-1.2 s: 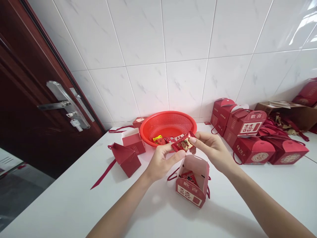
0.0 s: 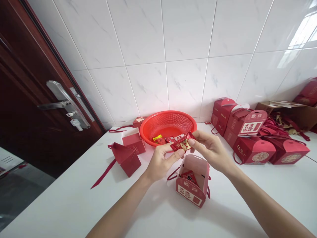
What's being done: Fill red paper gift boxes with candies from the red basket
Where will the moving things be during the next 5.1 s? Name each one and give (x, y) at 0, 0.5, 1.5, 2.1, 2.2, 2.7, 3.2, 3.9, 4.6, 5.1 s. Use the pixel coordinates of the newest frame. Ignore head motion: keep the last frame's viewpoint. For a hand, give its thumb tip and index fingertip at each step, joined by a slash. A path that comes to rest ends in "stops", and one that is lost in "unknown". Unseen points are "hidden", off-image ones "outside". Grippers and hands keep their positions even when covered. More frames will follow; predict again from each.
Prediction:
red and gold candy packet: (182, 143) (187, 163) (200, 181) (201, 176) (201, 176) (202, 172) (202, 172) hidden hidden hidden
red paper gift box with cord handles: (192, 182) (191, 182) (195, 186) (196, 184) (196, 185) (195, 173) (195, 170) stops
left hand: (185, 149)/(190, 151) (180, 170)/(185, 177) (193, 197)/(187, 183) (198, 195)/(188, 180) (198, 196)/(188, 180) (192, 183)/(189, 161) (189, 179)/(187, 159) (194, 178)/(193, 151) (195, 178)/(197, 164) (196, 172)/(188, 164)
right hand: (188, 139)/(190, 148) (192, 157)/(190, 162) (197, 166)/(193, 176) (200, 181)/(207, 192) (198, 183)/(204, 191) (207, 184)/(192, 170) (209, 174)/(196, 154) (200, 172)/(191, 167) (203, 172)/(196, 166) (204, 170)/(193, 161)

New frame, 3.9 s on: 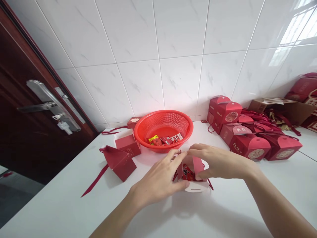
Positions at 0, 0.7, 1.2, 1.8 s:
left hand: (191, 181)/(189, 152) (192, 181)/(194, 165) (193, 175)/(185, 166) (196, 178)/(194, 181)
right hand: (197, 174)/(187, 169) (200, 174)/(193, 168) (201, 172)/(190, 162) (203, 170)/(188, 150)

